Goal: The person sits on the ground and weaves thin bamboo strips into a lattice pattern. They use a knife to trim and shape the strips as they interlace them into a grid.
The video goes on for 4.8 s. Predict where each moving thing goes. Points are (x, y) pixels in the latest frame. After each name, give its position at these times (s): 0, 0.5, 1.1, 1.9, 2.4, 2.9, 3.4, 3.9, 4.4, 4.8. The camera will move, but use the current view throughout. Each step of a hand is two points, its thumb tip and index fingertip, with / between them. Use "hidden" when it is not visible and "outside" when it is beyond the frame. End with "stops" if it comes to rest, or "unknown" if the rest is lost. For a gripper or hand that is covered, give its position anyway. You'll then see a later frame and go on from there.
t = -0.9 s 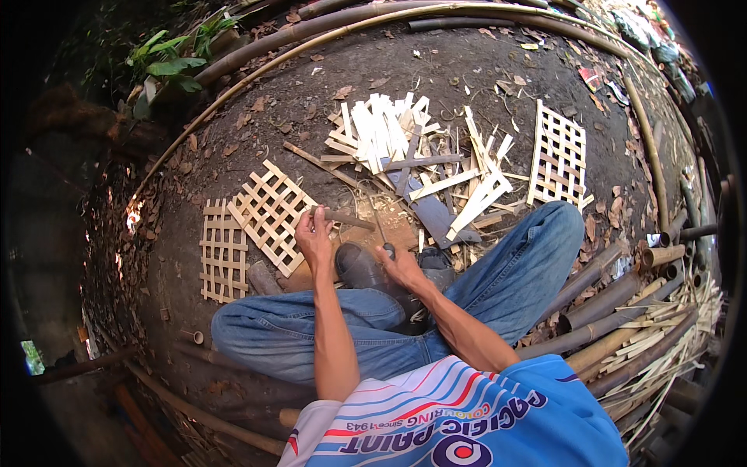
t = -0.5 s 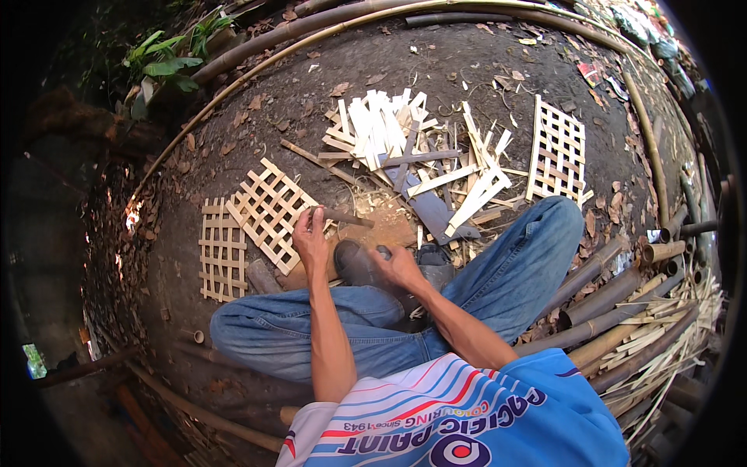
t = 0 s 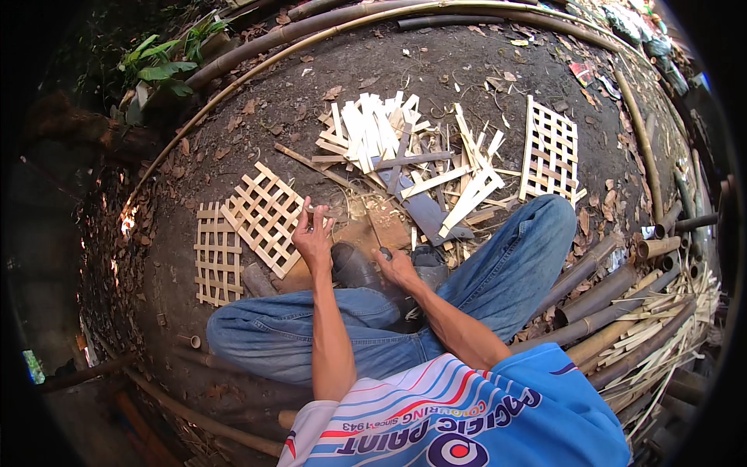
flat bamboo strip: (326, 215) (339, 217) (337, 222) (336, 223) (336, 221) (335, 222) (359, 209) (369, 231) (331, 218) (335, 218)
long knife with dark handle: (377, 232) (376, 234) (377, 228) (357, 233) (370, 231) (366, 234) (382, 183) (388, 192) (370, 227) (330, 233)
left hand: (319, 209)/(315, 201) (316, 209)/(316, 209) (306, 211)/(313, 215) (302, 219)/(310, 215) (309, 217)/(315, 214) (305, 215)/(309, 210) (307, 219)/(318, 216) (361, 207)/(361, 195) (298, 214)/(300, 217) (304, 216)/(309, 225)
right hand: (373, 252)/(381, 261) (370, 253)/(380, 261) (376, 246)/(386, 252) (358, 254)/(366, 252) (367, 251)/(379, 252) (371, 256)/(385, 258) (360, 201)/(363, 208) (357, 231)/(362, 211) (363, 243)/(373, 250) (337, 251)/(343, 264)

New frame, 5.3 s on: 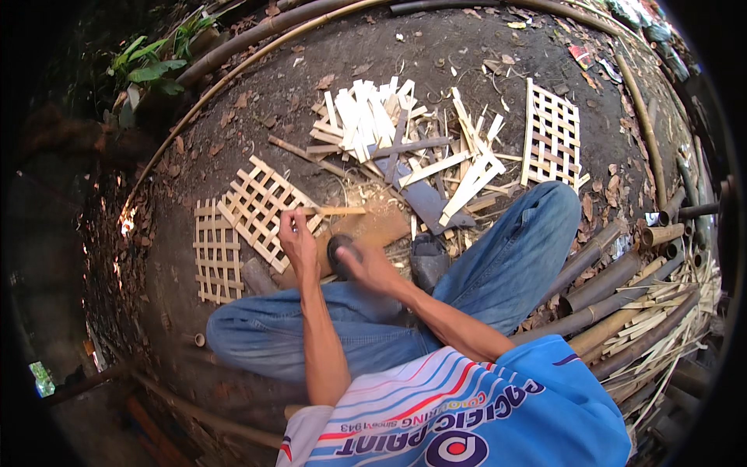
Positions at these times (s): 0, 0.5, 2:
long knife with dark handle: (328, 230) (326, 231) (368, 224)
right hand: (342, 252)/(351, 244) (340, 257)/(348, 252) (367, 242)/(377, 253)

